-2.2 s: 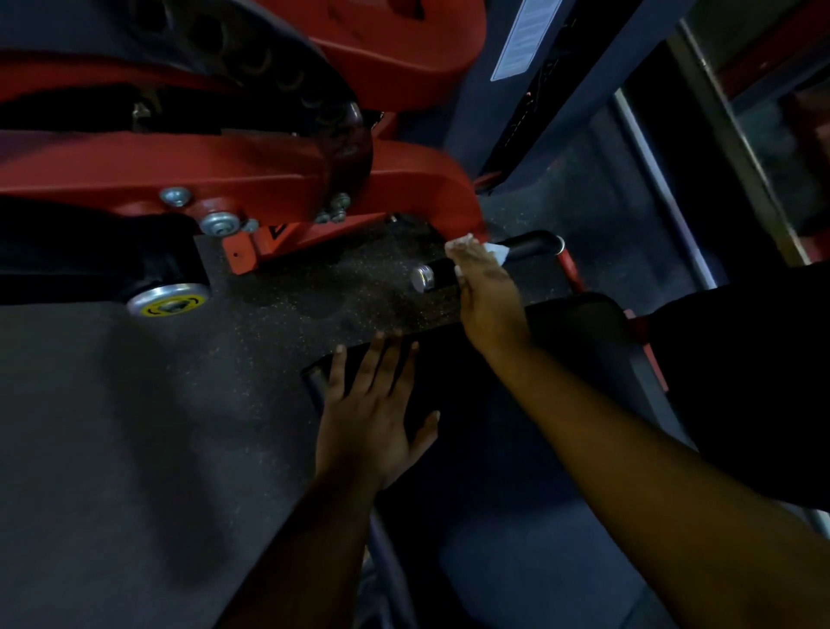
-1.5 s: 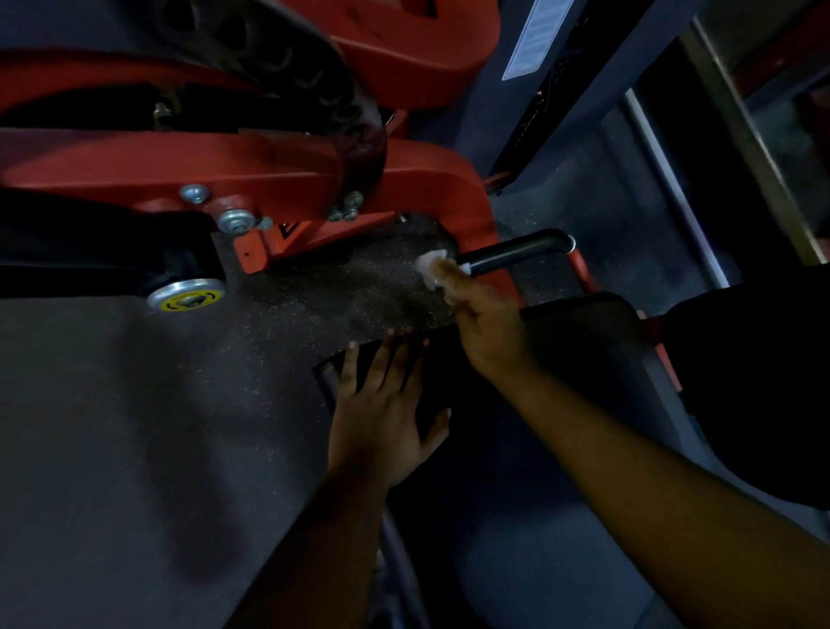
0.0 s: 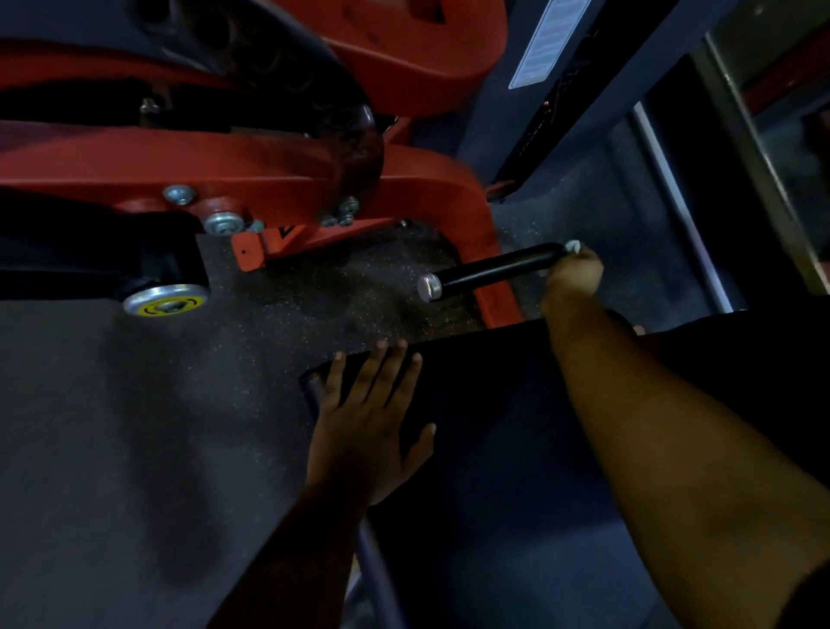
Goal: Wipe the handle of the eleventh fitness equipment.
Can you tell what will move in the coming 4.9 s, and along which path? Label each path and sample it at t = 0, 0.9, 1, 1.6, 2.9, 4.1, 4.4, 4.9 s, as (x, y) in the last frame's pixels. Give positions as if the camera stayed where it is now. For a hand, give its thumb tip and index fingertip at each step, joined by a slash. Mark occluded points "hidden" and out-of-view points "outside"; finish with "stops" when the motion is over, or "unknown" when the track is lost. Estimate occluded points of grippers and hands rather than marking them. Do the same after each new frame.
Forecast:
crumpled white wipe: (573, 246) (529, 265) (479, 310) (547, 242) (562, 239) (573, 257) (471, 299) (605, 540)
left hand: (428, 421)/(408, 353) (427, 421)/(406, 355) (426, 422)/(407, 355) (428, 421)/(407, 355) (422, 420)/(406, 355) (421, 421)/(409, 357) (421, 425)/(408, 360) (501, 549)/(473, 437)
right hand: (572, 248)/(561, 250) (505, 284)/(504, 272) (495, 316)/(483, 296) (527, 266)/(526, 256) (570, 260)/(562, 254) (571, 257)/(552, 254) (467, 294)/(465, 281) (614, 526)/(590, 524)

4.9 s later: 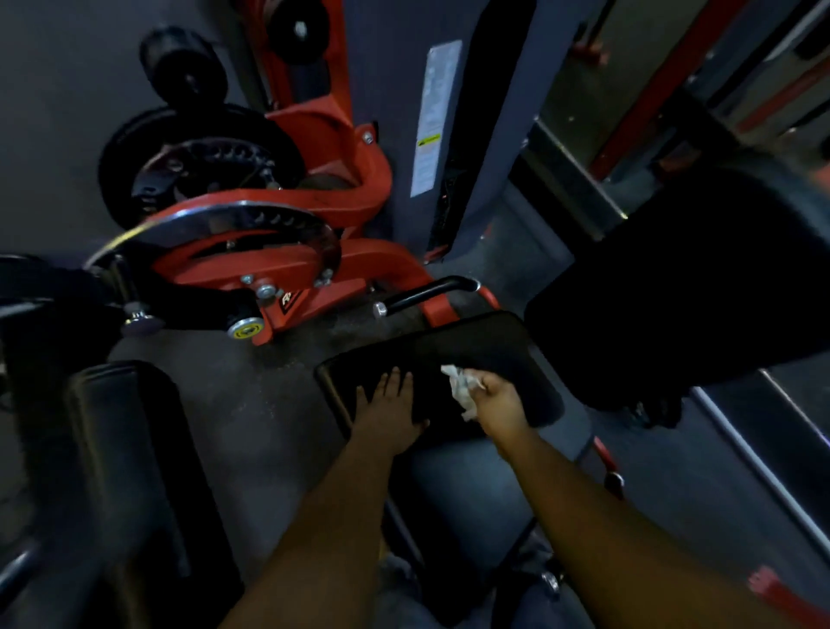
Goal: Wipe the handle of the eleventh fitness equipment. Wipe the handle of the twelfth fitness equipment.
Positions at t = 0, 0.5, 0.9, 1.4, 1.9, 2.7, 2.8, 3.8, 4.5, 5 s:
crumpled white wipe: (462, 388) (605, 534) outside outside hidden hidden hidden hidden outside outside
left hand: (428, 420)/(407, 371) (535, 557)/(497, 478) outside/(669, 592) outside unknown
right hand: (466, 382)/(452, 380) (634, 536)/(620, 532) outside outside unknown

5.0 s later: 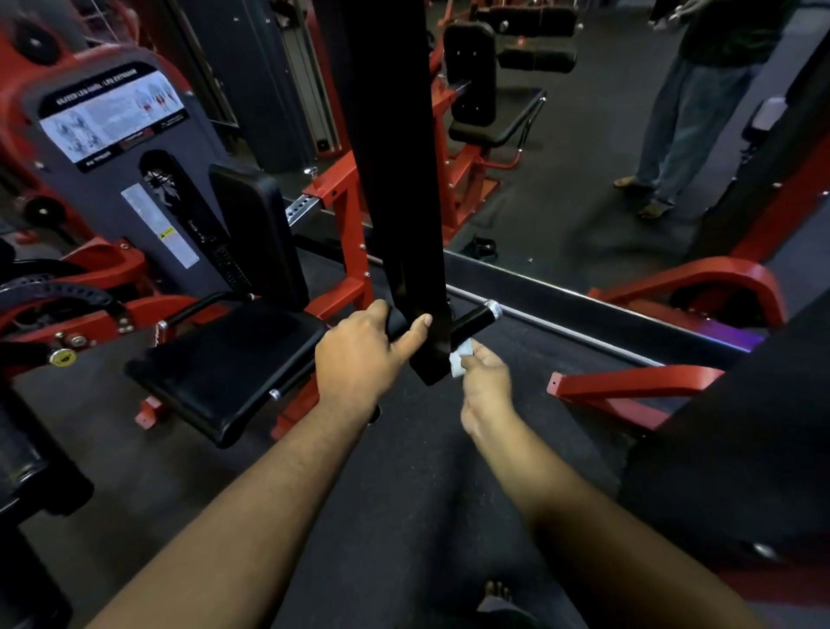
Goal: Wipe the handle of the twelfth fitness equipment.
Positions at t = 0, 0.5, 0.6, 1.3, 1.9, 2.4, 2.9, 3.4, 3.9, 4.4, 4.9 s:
crumpled white wipe: (459, 359) (468, 310) (460, 330) (469, 324) (491, 304) (489, 340) (487, 343) (456, 368) (466, 374) (427, 398) (383, 298)
black machine swing arm with handles: (398, 192) (397, 187) (397, 192) (398, 186) (396, 178) (394, 179) (392, 178) (395, 180) (391, 174) (417, 192) (483, 206)
left hand: (426, 316)/(379, 337) (425, 316)/(380, 336) (423, 314)/(378, 336) (425, 316)/(380, 337) (424, 315)/(379, 336) (423, 317)/(377, 338) (422, 320)/(380, 333) (404, 329)/(390, 330) (375, 330)/(413, 306) (379, 349)/(437, 303) (404, 342)/(468, 351)
right hand: (456, 355)/(447, 344) (471, 347)/(459, 322) (465, 361)/(452, 339) (492, 342)/(481, 312) (509, 325)/(497, 304) (506, 346)/(502, 324) (500, 349)/(498, 326) (469, 372)/(460, 347) (486, 382)/(480, 363) (435, 407)/(440, 400) (364, 330)/(387, 305)

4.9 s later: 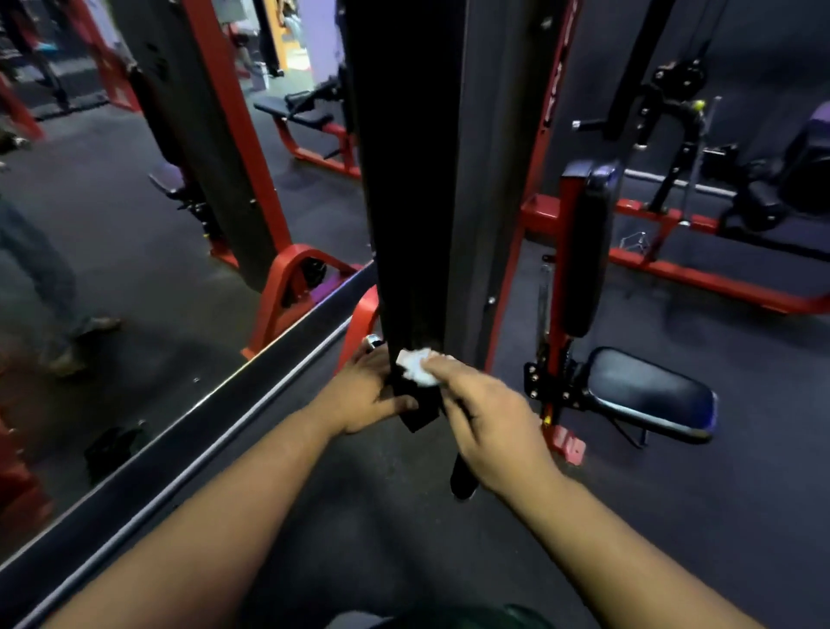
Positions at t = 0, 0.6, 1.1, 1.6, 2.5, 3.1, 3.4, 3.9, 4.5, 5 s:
crumpled white wipe: (418, 366) (440, 367) (448, 368) (454, 365) (454, 350) (461, 356) (465, 359) (470, 365) (465, 364) (460, 362)
black machine swing arm with handles: (411, 220) (492, 240) (505, 247) (511, 244) (515, 235) (516, 226) (516, 227) (518, 229) (518, 236) (507, 243)
left hand: (424, 395)/(415, 364) (425, 409)/(428, 377) (426, 403)/(431, 373) (428, 403)/(438, 374) (435, 399)/(440, 368) stops
right hand: (449, 393)/(429, 360) (434, 374)/(460, 367) (446, 370)/(456, 379) (454, 377)/(456, 378) (448, 364)/(462, 355) (487, 356)/(460, 387) (497, 396)/(477, 400) (474, 406)/(474, 370) (461, 389)/(471, 363) (471, 388)/(471, 352)

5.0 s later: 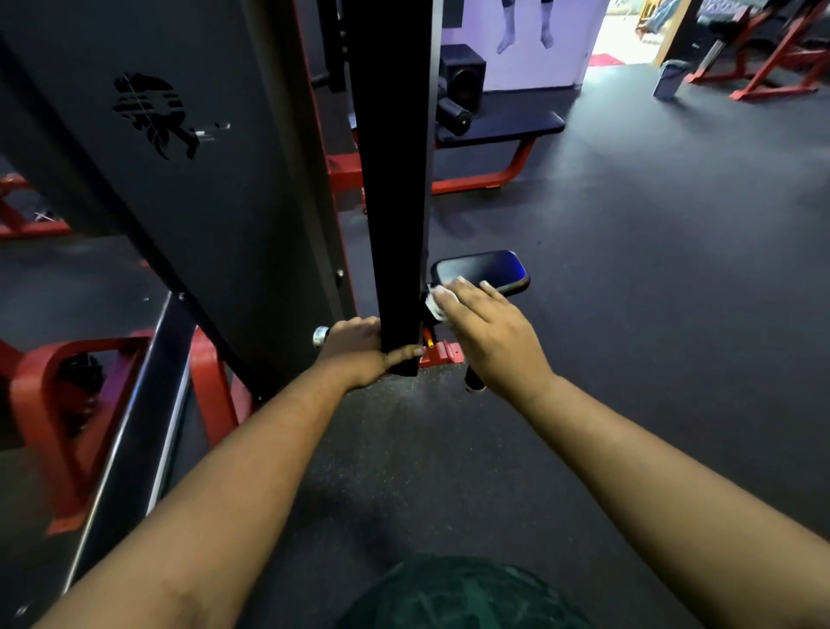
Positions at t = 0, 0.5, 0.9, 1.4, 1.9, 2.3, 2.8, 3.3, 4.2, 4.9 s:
crumpled white wipe: (438, 302) (450, 294) (492, 311) (468, 343) (506, 322) (421, 309) (481, 293) (498, 341) (496, 325) (464, 361)
black machine swing arm with handles: (396, 189) (398, 191) (395, 199) (390, 209) (388, 211) (393, 205) (402, 204) (401, 212) (413, 206) (422, 214)
right hand: (460, 315)/(444, 287) (466, 307)/(455, 281) (500, 326)/(487, 311) (504, 316)/(457, 342) (504, 338)/(491, 333) (444, 317)/(429, 284) (491, 325)/(473, 298) (503, 334)/(485, 320) (508, 345)/(505, 332) (482, 385)/(468, 363)

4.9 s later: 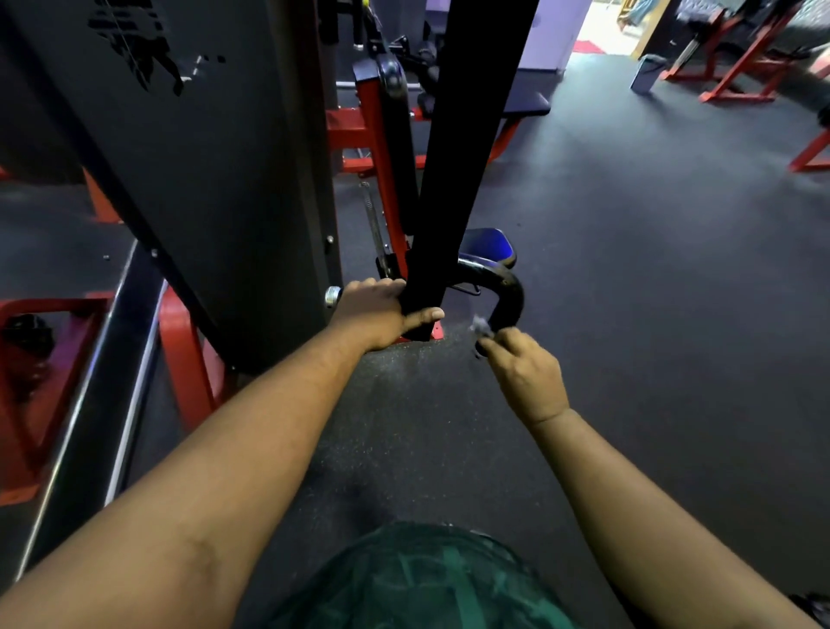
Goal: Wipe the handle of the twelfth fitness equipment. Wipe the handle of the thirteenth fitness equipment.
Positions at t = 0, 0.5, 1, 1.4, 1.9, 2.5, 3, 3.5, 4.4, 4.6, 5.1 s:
crumpled white wipe: (481, 327) (483, 326) (517, 292) (518, 329) (484, 265) (458, 270) hidden hidden (501, 366) (509, 368) (572, 354)
black machine swing arm with handles: (451, 172) (457, 171) (455, 168) (457, 156) (455, 154) (453, 154) (454, 163) (451, 169) (450, 169) (447, 181) (447, 181)
left hand: (439, 315)/(404, 293) (439, 313)/(404, 294) (439, 316)/(406, 296) (440, 318)/(403, 299) (436, 321)/(403, 300) (436, 322)/(402, 302) (440, 324)/(400, 300) (438, 325)/(402, 300) (425, 331)/(386, 290) (414, 366)/(354, 328) (519, 399)/(480, 381)
right hand: (497, 351)/(485, 328) (496, 347)/(484, 319) (526, 306)/(531, 277) (514, 333)/(504, 320) (496, 264)/(476, 262) (470, 285)/(461, 259) (477, 261)/(465, 269) (501, 249)/(481, 295) (471, 366)/(482, 358) (499, 372)/(501, 373) (566, 352)/(575, 359)

